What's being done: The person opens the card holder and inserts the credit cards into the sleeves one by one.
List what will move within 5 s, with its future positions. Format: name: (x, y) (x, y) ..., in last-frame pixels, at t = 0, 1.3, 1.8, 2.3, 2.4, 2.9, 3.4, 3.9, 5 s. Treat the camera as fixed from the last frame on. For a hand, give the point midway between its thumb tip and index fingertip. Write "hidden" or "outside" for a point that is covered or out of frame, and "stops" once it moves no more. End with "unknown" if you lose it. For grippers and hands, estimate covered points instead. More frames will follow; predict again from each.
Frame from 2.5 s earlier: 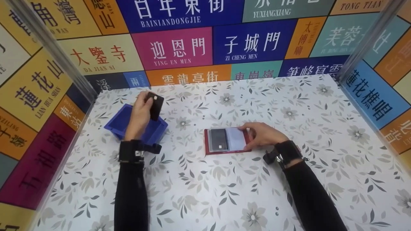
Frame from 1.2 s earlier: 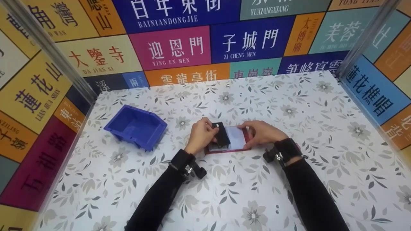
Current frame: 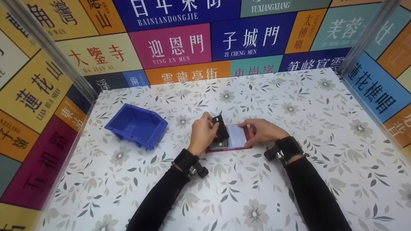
black credit card: (220, 128) (223, 131) (225, 135) (226, 136) (226, 136) (232, 136) (238, 136) stops
left hand: (220, 120) (222, 122) (226, 126) (225, 126) (225, 126) (230, 126) (240, 133) (228, 135) (225, 134)

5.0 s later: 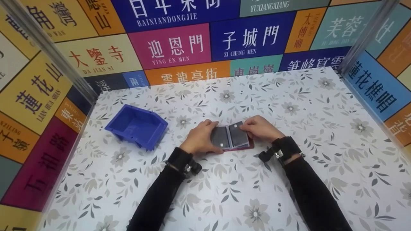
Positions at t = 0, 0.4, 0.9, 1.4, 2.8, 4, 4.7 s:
red card holder: (230, 137) (229, 138) (230, 138) (230, 138) (230, 137) (233, 136) (240, 134)
black credit card: (238, 135) (222, 136) (220, 137) (220, 137) (220, 137) (223, 135) hidden
left hand: (225, 134) (224, 132) (223, 136) (224, 136) (219, 137) (217, 124) (242, 138)
right hand: (246, 127) (231, 132) (233, 134) (243, 133) (251, 132) (255, 130) (255, 130)

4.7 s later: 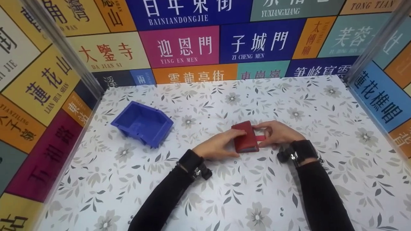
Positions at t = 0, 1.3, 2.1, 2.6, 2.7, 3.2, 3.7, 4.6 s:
right hand: (260, 134) (259, 133) (266, 135) (269, 134) (268, 133) (265, 133) (257, 130) (251, 131)

